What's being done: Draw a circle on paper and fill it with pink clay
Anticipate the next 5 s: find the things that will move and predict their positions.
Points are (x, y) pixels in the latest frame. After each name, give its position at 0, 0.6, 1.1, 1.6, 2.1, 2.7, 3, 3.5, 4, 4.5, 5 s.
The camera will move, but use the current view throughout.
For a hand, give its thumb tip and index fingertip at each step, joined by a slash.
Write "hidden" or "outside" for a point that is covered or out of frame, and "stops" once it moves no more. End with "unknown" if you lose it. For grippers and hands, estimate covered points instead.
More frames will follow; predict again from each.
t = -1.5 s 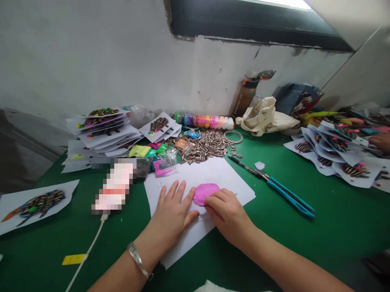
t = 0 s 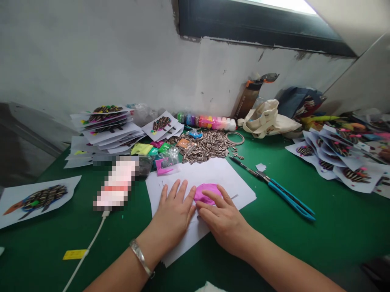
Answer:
striped sunflower seed: (198, 217) (204, 213) (213, 206) (210, 207) (210, 210) (212, 206) (218, 206) (220, 199) (218, 201) (220, 198) (217, 193)
right hand: (209, 214)/(201, 218) (215, 213)/(205, 214) (220, 208)/(212, 208) (218, 203)/(214, 208) (217, 204)/(214, 209) (218, 204)/(216, 208) (222, 203)/(220, 207) (227, 199)/(222, 202) (225, 197)/(221, 201) (226, 196)/(223, 200) (222, 193)/(218, 196)

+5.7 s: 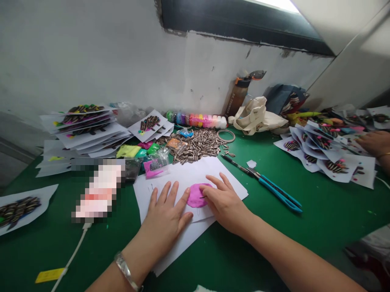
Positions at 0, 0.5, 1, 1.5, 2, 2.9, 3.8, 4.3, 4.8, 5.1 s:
striped sunflower seed: (202, 197) (200, 197) (204, 185) (198, 191) (196, 195) (207, 181) (197, 204) (191, 212) stops
right hand: (212, 198)/(202, 199) (209, 195)/(201, 196) (207, 187)/(202, 187) (203, 189)/(199, 191) (202, 193)/(197, 195) (210, 183)/(204, 181) (205, 204)/(199, 208) (201, 210)/(195, 214) (197, 208)/(193, 213) (196, 209)/(192, 212)

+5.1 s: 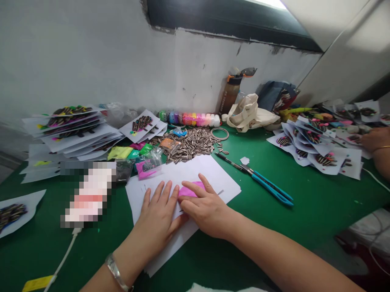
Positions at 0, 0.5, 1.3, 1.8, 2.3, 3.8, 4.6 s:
striped sunflower seed: (182, 212) (182, 210) (182, 209) (181, 206) (191, 188) (198, 181) (201, 179)
left hand: (181, 212)/(179, 188) (181, 212)/(178, 188) (182, 212)/(177, 188) (182, 213)/(177, 189) (184, 214)/(181, 188) (177, 206)/(175, 194) (193, 217)/(189, 192)
right hand: (190, 208)/(185, 212) (189, 208)/(183, 210) (189, 206)/(185, 209) (189, 204)/(183, 207) (198, 188)/(192, 191) (201, 180)/(198, 182) (204, 179)/(201, 179)

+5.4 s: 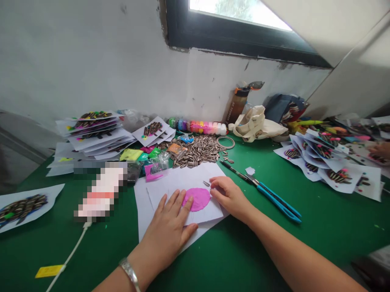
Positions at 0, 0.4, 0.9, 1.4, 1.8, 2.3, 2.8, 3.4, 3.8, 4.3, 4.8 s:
left hand: (195, 224)/(194, 198) (195, 224)/(195, 198) (195, 224)/(194, 198) (195, 224)/(194, 198) (196, 223)/(194, 198) (195, 223)/(192, 197) (195, 222)/(191, 196) (194, 222)/(190, 192) (184, 215)/(182, 193) (182, 216)/(181, 197) (180, 216)/(180, 196)
right hand: (212, 190)/(210, 190) (210, 193)/(206, 191) (205, 207)/(200, 195) (201, 209)/(197, 198) (199, 211)/(194, 197) (196, 210)/(193, 190) (198, 211)/(195, 188) (196, 221)/(190, 197) (195, 225)/(188, 200) (187, 214)/(183, 197) (183, 209)/(179, 195)

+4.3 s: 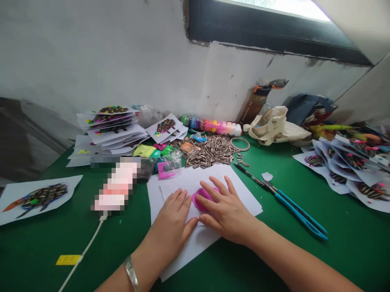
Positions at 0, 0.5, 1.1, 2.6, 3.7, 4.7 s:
striped sunflower seed: hidden hidden (216, 186) (222, 175) (212, 186) (218, 189)
right hand: (201, 217)/(196, 198) (196, 211)/(192, 196) (221, 181)/(215, 178) (224, 175)/(219, 174) (214, 185)/(212, 191) (222, 188)/(219, 193)

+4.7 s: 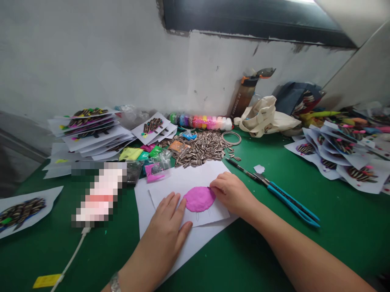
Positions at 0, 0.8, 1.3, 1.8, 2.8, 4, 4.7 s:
striped sunflower seed: (209, 187) (212, 187) (214, 188) (214, 192) (218, 194) (217, 187) (195, 185)
right hand: (214, 185)/(211, 191) (217, 188)/(214, 193) (218, 191)/(217, 195) (220, 194)/(218, 198) (222, 196)/(218, 198) (221, 188)/(225, 196) (199, 182)/(202, 188)

